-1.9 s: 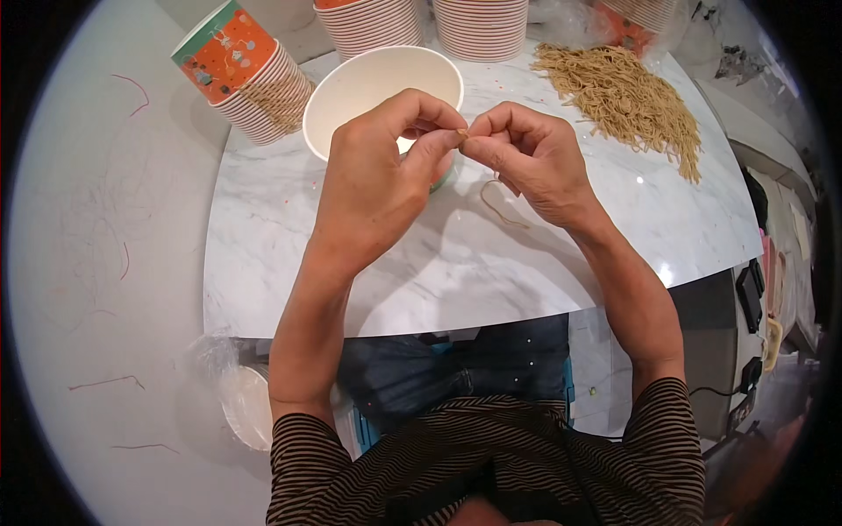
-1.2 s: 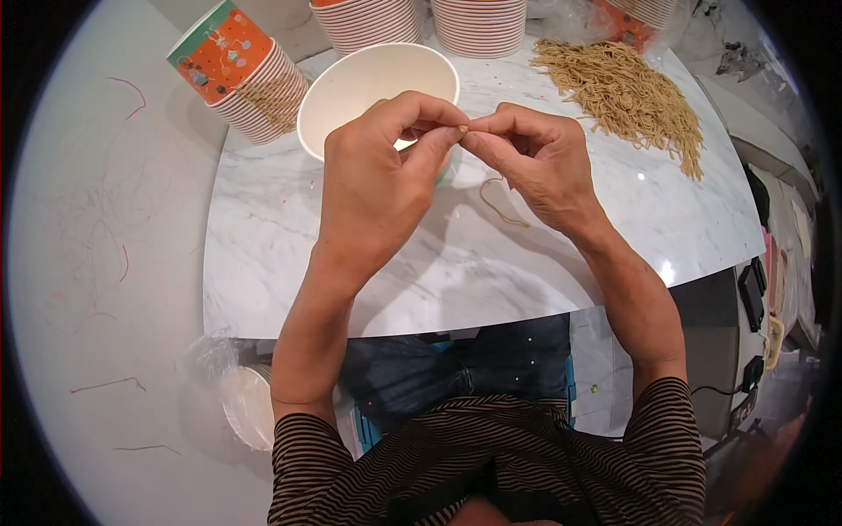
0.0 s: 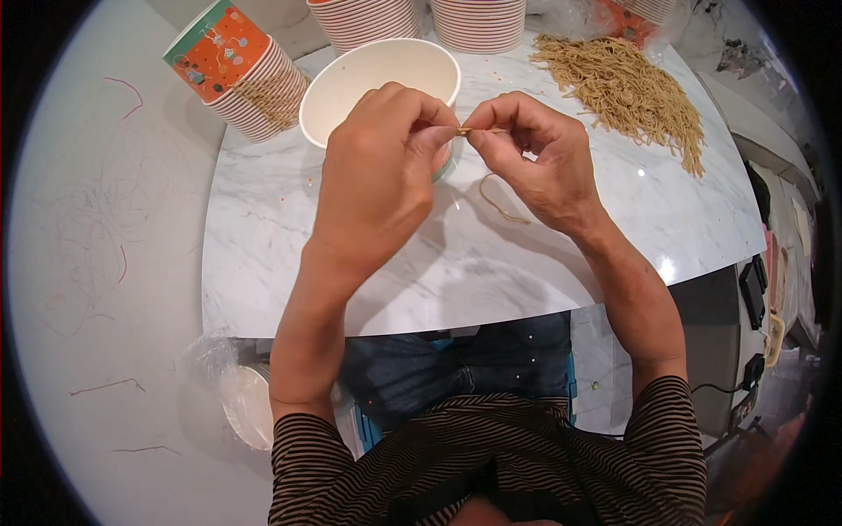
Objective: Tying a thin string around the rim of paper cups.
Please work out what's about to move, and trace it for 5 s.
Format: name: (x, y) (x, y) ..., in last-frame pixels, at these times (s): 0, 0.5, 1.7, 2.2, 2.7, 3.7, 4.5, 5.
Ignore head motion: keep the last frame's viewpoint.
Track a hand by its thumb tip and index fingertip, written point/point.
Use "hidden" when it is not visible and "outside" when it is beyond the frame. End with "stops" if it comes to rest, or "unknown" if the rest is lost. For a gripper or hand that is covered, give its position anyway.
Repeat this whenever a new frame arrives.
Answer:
orange paper cup with white interior: (384, 103) (389, 103) (397, 107) (397, 106) (401, 104) (421, 101) (424, 98) (415, 105)
thin tan string: (487, 176) (488, 175) (490, 173) (497, 168) (506, 166) (499, 130) (503, 122) (542, 107)
left hand: (437, 137)/(438, 125) (455, 131)/(448, 138) (439, 119)/(439, 114) (429, 110)/(430, 95) (426, 126)/(435, 106) (442, 123)/(441, 125) (455, 140)/(456, 136) (417, 138)/(413, 131)
right hand: (474, 137)/(466, 129) (476, 133)/(468, 121) (475, 137)/(472, 131) (480, 127)/(477, 126) (489, 121)/(493, 126) (493, 110)/(476, 101) (502, 105)/(490, 101) (576, 88)/(563, 69)

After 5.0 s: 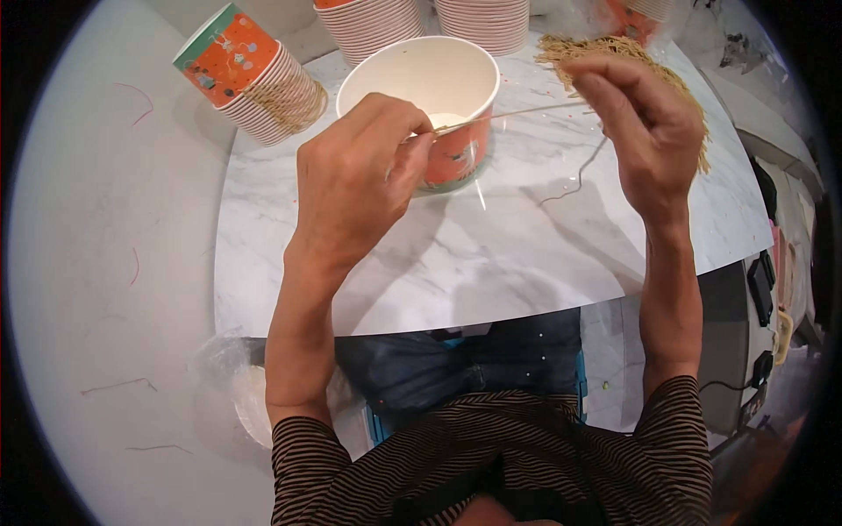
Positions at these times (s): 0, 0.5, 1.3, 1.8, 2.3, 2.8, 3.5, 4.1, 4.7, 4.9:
orange paper cup with white interior: (424, 108) (377, 93) (387, 131) (396, 139) (401, 141) (379, 154) (399, 155) (453, 154) (401, 189) (401, 189)
thin tan string: (546, 108) (491, 166) (487, 178) (463, 145) (470, 149) (526, 218) (521, 192) (462, 102) (484, 130) (496, 129)
left hand: (426, 140)/(422, 133) (397, 156)/(411, 130) (426, 159)/(431, 107) (424, 150)/(426, 103) (436, 162)/(453, 127) (363, 204)/(381, 187) (544, 322)/(545, 311) (421, 181)/(444, 158) (480, 227)/(470, 178) (511, 240)/(506, 211)
right hand: (579, 89)/(566, 70) (551, 196)/(528, 176) (459, 156)/(472, 130) (467, 154)/(465, 170) (470, 147)/(472, 175) (607, 235)/(609, 243) (693, 161)/(666, 170) (629, 32)/(562, 33) (572, 91)/(524, 89) (586, 115)/(536, 110)

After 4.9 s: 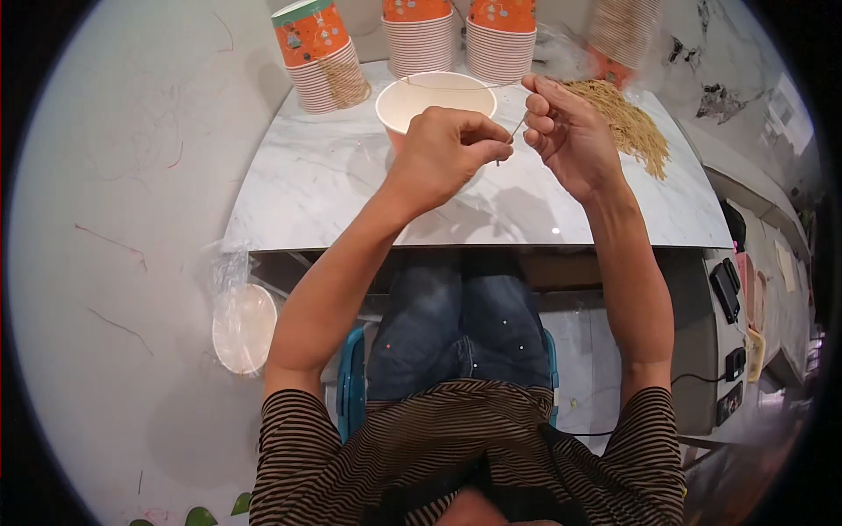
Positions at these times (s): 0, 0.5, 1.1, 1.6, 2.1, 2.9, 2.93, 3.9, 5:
thin tan string: (500, 85) (489, 115) (486, 119) (468, 133) (467, 133) (494, 81) (493, 80) (477, 73) (474, 73)
left hand: (504, 151)/(501, 141) (494, 209)/(477, 196) (487, 236)/(468, 215) (467, 234)/(460, 215) (460, 227)/(455, 212) (444, 149)/(447, 121) (443, 148)/(446, 120) (450, 146)/(460, 122) (446, 132)/(459, 112)
right hand: (546, 79)/(522, 81) (518, 169)/(511, 159) (479, 251)/(474, 202) (480, 243)/(476, 235) (491, 227)/(491, 226) (543, 147)/(539, 147) (537, 149)/(533, 148) (487, 158)/(488, 162) (476, 151)/(477, 155)

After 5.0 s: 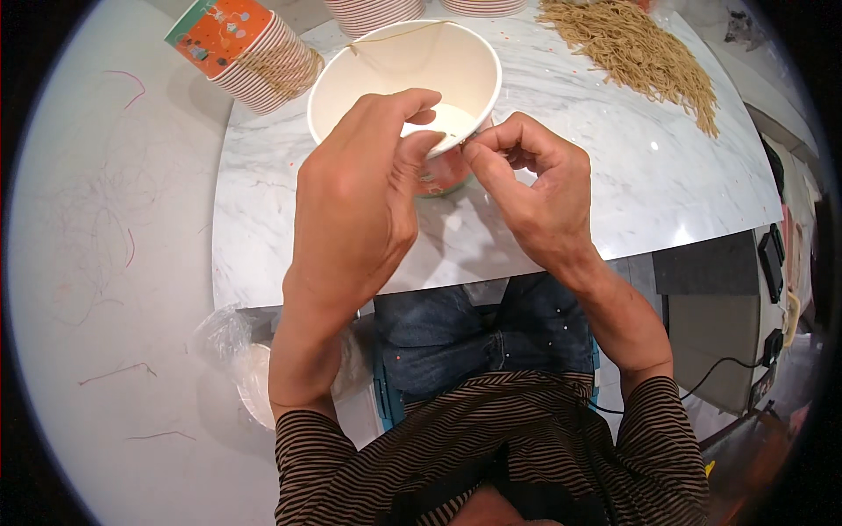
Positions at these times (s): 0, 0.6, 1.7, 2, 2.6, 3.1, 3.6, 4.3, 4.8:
orange paper cup with white interior: (408, 103) (401, 106) (403, 120) (408, 119) (409, 112) (413, 112) (419, 110) (439, 110) (440, 108)
thin tan string: (445, 22) (425, 25) (449, 110) (457, 98) (473, 40) (507, 101) (520, 92) (491, 85) (500, 79)
left hand: (418, 141)/(432, 104) (430, 137)/(445, 132) (426, 74)/(437, 83) (436, 78)/(441, 78) (473, 134)/(463, 91) (476, 117)/(470, 119) (483, 131)/(476, 133) (489, 122)/(484, 128) (493, 112)/(489, 127)
right hand: (474, 152)/(477, 155) (472, 152)/(473, 155) (473, 149)/(479, 107) (462, 136)/(461, 122) (484, 101)/(471, 99) (552, 72)/(511, 63) (536, 77)/(519, 77) (509, 78)/(520, 61) (545, 90)/(529, 76)

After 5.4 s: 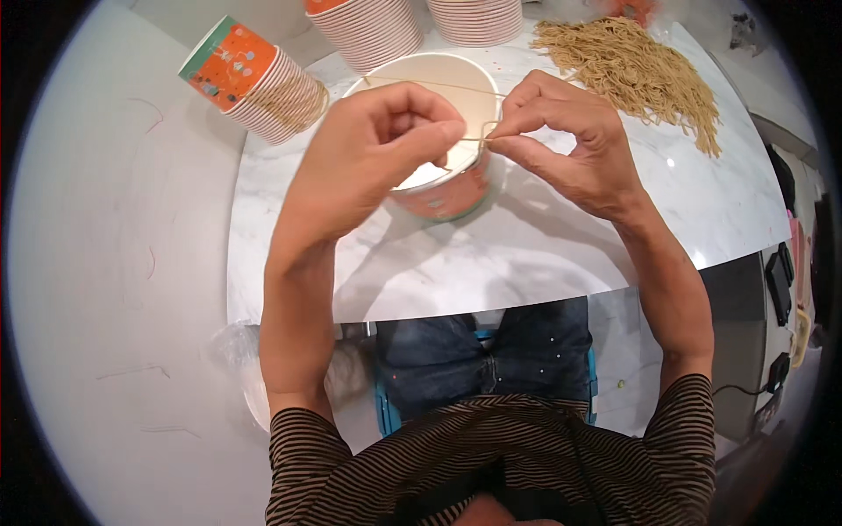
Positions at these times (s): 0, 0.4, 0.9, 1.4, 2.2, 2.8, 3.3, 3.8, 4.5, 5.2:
orange paper cup with white interior: (428, 133) (424, 127) (425, 129) (428, 130) (453, 125) (458, 124) (467, 135) (464, 139) (477, 134) (479, 142)
thin tan string: (484, 92) (488, 108) (489, 106) (491, 91) (524, 105) (533, 108) (540, 103) (520, 88) (549, 110) (545, 87)
left hand: (457, 133)/(455, 133) (459, 151)/(459, 105) (466, 145)/(462, 99) (457, 126)/(459, 104) (517, 163)/(517, 147) (510, 145)/(507, 144) (539, 150)/(541, 148) (530, 148)/(525, 154) (543, 128)/(537, 134) (542, 126)/(540, 130)
right hand: (504, 147)/(503, 143) (498, 159)/(495, 156) (512, 148)/(509, 148) (535, 139)/(516, 135) (536, 121)/(527, 124) (550, 118)/(534, 117) (546, 97)/(519, 89) (545, 96)/(540, 97) (606, 141)/(561, 114) (590, 112)/(540, 85)

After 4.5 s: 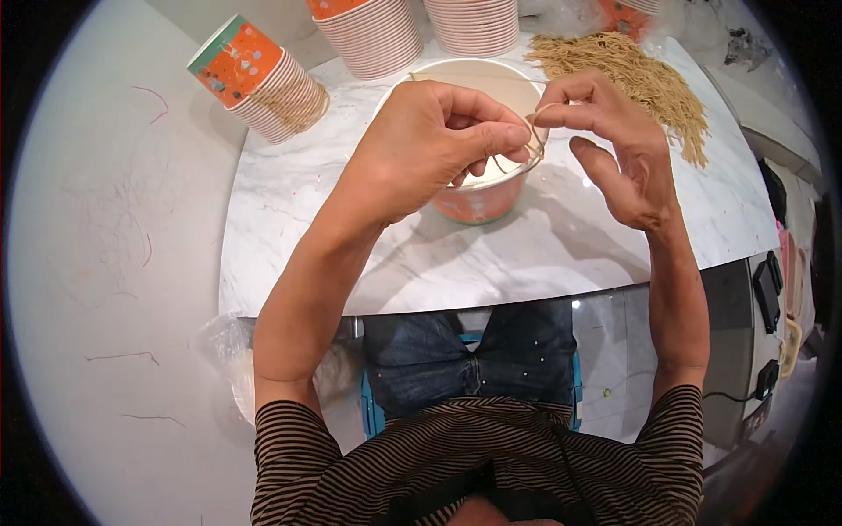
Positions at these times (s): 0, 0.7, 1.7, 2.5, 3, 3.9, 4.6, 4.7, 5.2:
orange paper cup with white interior: (466, 138) (468, 145) (480, 147) (481, 147) (484, 148) (463, 162) (456, 171) (451, 171) (417, 144)
thin tan string: (533, 117) (530, 96) (542, 115) (550, 132) (550, 134) (533, 147) (539, 165) (532, 169) (497, 135)
left hand: (526, 133)/(521, 139) (525, 130)/(524, 135) (547, 143)/(539, 140) (539, 152)/(531, 149) (543, 154)/(536, 152) (529, 172)/(512, 105) (536, 189)/(517, 102) (528, 193)/(513, 106) (482, 149)/(480, 91)
right hand: (588, 147)/(544, 121) (572, 119)/(525, 94) (550, 160)/(542, 142) (572, 157)/(571, 152) (560, 169)/(558, 156) (546, 175)/(549, 170) (551, 191)/(553, 180) (548, 192)/(548, 182) (521, 149)/(513, 142)

